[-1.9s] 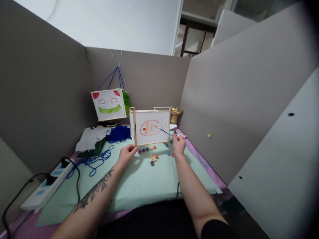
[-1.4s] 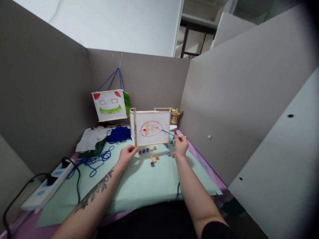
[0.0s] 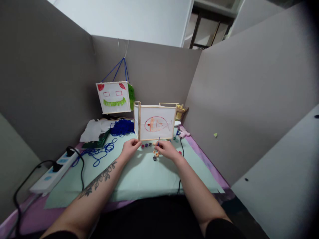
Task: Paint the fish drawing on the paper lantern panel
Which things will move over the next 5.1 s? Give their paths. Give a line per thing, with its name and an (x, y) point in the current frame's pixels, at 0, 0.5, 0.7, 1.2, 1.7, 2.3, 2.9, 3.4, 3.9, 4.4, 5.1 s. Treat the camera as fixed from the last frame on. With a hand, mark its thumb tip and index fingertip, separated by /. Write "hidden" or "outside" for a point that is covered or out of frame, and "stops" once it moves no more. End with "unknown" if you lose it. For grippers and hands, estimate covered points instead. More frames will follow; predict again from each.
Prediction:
thin blue paintbrush: (159, 143) (158, 143) (157, 143) (159, 142) (160, 141) (173, 130) (162, 135) (165, 137) (161, 138) stops
right hand: (155, 147)/(156, 149) (156, 146)/(155, 148) (156, 146)/(155, 148) (156, 144)/(156, 148) (157, 143)/(158, 148) (169, 130)/(167, 130) (160, 134)/(157, 134) (161, 135)/(158, 135) (160, 137)/(156, 137) stops

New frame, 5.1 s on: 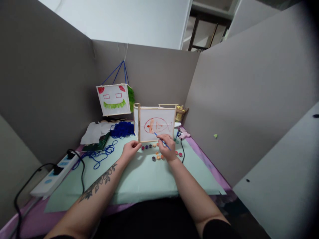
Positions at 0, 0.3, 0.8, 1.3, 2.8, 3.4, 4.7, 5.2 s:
thin blue paintbrush: (162, 141) (163, 140) (163, 141) (162, 141) (161, 147) (161, 147) (162, 145) (162, 145)
right hand: (161, 140)/(156, 138) (161, 141)/(156, 138) (161, 141)/(156, 140) (162, 141)/(157, 140) (158, 149)/(159, 153) (158, 149)/(159, 153) (160, 145)/(159, 150) (159, 144)/(159, 150)

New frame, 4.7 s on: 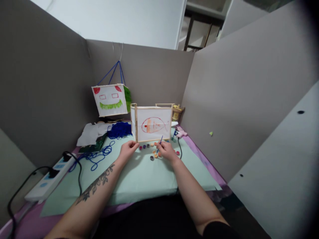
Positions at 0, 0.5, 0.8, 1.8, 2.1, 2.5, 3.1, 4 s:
thin blue paintbrush: (159, 145) (159, 144) (166, 141) (164, 139) (163, 139) (165, 139) (164, 139) (160, 139)
right hand: (157, 144)/(157, 150) (156, 144)/(156, 149) (164, 139)/(162, 142) (163, 139)/(160, 137) (163, 139)/(159, 137) (164, 139)/(160, 136) (164, 140)/(160, 138) (160, 139)/(156, 137)

